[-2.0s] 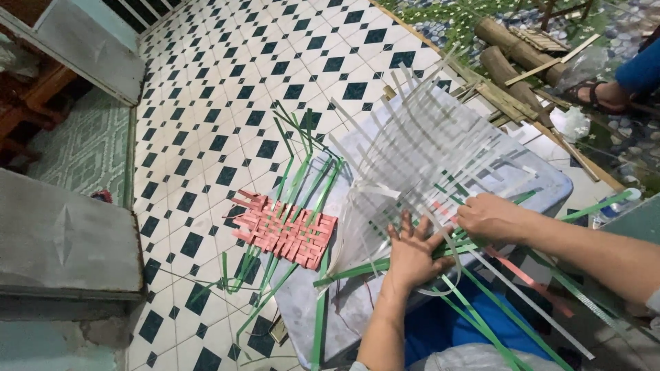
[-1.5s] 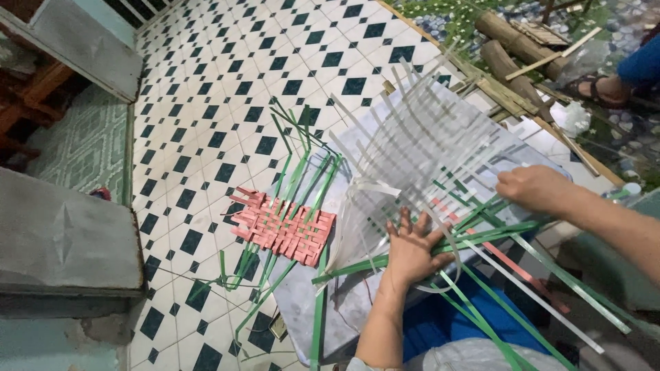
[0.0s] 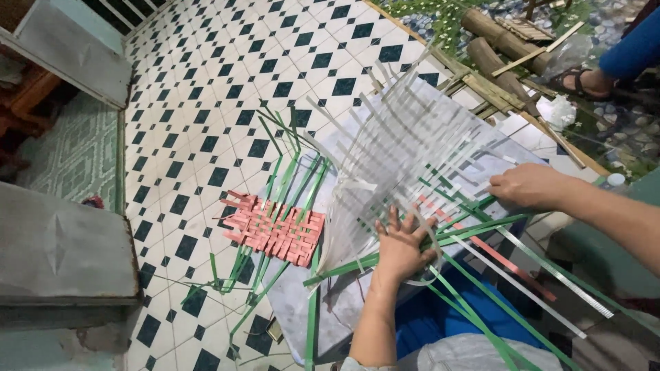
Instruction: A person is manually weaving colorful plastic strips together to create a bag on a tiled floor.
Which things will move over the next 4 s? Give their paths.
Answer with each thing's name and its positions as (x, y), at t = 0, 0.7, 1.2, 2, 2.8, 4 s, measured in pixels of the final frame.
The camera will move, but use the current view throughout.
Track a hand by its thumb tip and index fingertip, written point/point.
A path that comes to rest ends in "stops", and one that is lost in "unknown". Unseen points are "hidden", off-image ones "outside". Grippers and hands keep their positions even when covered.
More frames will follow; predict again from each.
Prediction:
white woven plastic panel with green strips: (407, 170) (404, 170) (406, 169) (405, 168) (399, 169) (386, 188)
left hand: (439, 251)/(435, 217) (438, 252)/(434, 216) (438, 252)/(435, 217) (439, 251)/(434, 218) (439, 252)/(434, 218) (392, 231)/(398, 227)
right hand: (504, 201)/(498, 195) (500, 192)/(493, 195) (506, 189)/(496, 189) (529, 178)/(527, 180) (565, 146)/(562, 148) (409, 250)/(425, 255)

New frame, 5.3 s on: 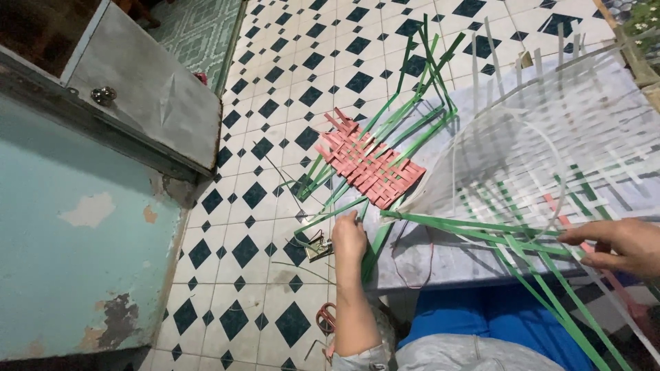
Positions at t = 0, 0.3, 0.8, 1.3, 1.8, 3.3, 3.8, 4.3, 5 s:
white woven plastic panel with green strips: (541, 160) (539, 158) (542, 159) (542, 159) (542, 160) hidden hidden (520, 169) (548, 160)
small pink and green woven piece: (371, 162) (371, 162) (371, 162) (371, 162) (371, 162) (371, 162) (365, 168) (365, 174) (367, 167)
left hand: (357, 225)/(355, 215) (339, 253)/(335, 245) (339, 254)/(337, 238) (347, 235)/(351, 222) (345, 258)/(348, 248) (362, 235)/(362, 222) (368, 210)/(362, 201) (368, 214)/(365, 203) (484, 242)/(484, 227)
right hand: (582, 261)/(560, 237) (588, 261)/(572, 235) (593, 270)/(582, 237) (611, 271)/(596, 250) (611, 271)/(592, 247) unknown

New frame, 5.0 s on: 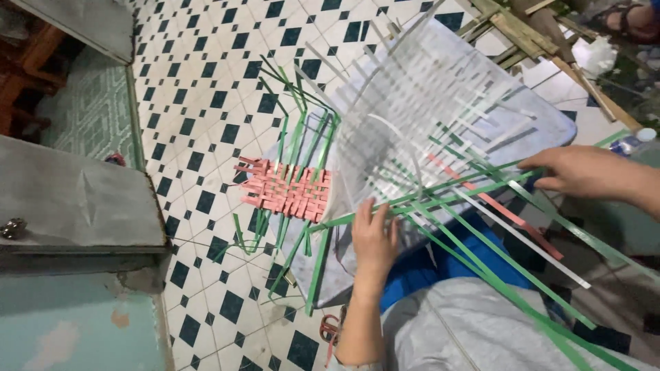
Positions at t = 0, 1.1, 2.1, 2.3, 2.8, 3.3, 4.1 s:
white woven plastic panel with green strips: (412, 129) (417, 129) (405, 129) (404, 125) (400, 133) (399, 132) (404, 138)
left hand: (394, 218)/(388, 206) (410, 242)/(386, 210) (404, 233)/(384, 205) (404, 234)/(386, 204) (408, 232)/(390, 203) (409, 235)/(394, 207) (395, 224)/(396, 212)
right hand: (535, 186)/(523, 167) (468, 197)/(448, 178) (465, 179)/(452, 177) (465, 178)/(445, 174) (478, 188)/(447, 183) (479, 188)/(469, 178) (551, 223)/(552, 224)

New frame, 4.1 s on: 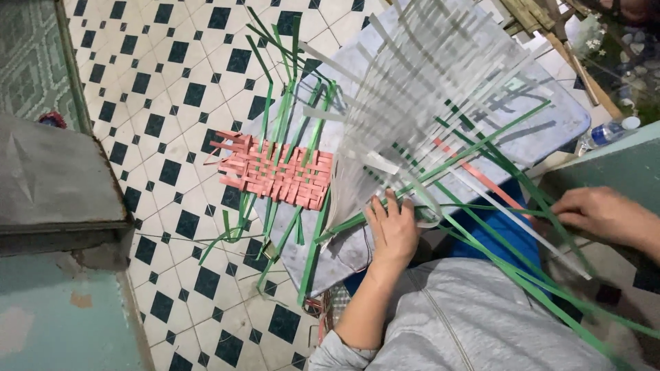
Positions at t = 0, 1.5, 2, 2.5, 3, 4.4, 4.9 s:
white woven plastic panel with green strips: (415, 118) (416, 117) (420, 116) (429, 120) (421, 113) (436, 118) (430, 120)
left hand: (403, 217)/(405, 204) (409, 218)/(409, 197) (406, 222)/(411, 199) (415, 230)/(413, 199) (442, 233)/(419, 187) (442, 257)/(441, 205) (431, 243)/(441, 211)
right hand: (559, 218)/(558, 218) (568, 287)/(552, 274) (569, 296)/(551, 287) (564, 299)/(544, 303) (605, 249)/(578, 244) (597, 343)/(565, 323) (570, 345)/(534, 331)

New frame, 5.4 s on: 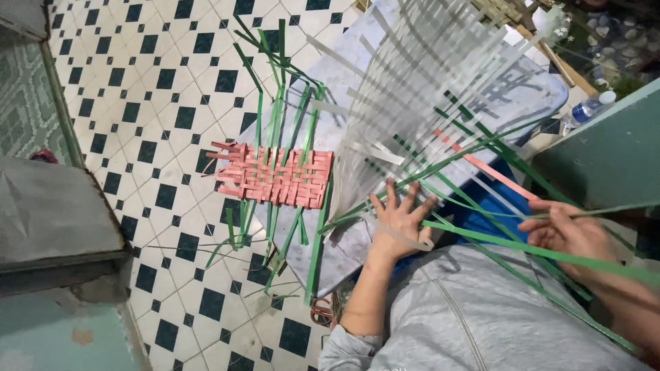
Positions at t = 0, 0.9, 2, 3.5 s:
white woven plastic panel with green strips: (415, 108) (405, 112) (401, 119) (397, 113)
left hand: (433, 227)/(436, 195) (447, 211)/(439, 198) (443, 218)/(437, 199) (407, 212)/(403, 208)
right hand: (551, 208)/(529, 206) (547, 200)/(538, 173) (472, 190)/(456, 191) (473, 185)/(463, 177)

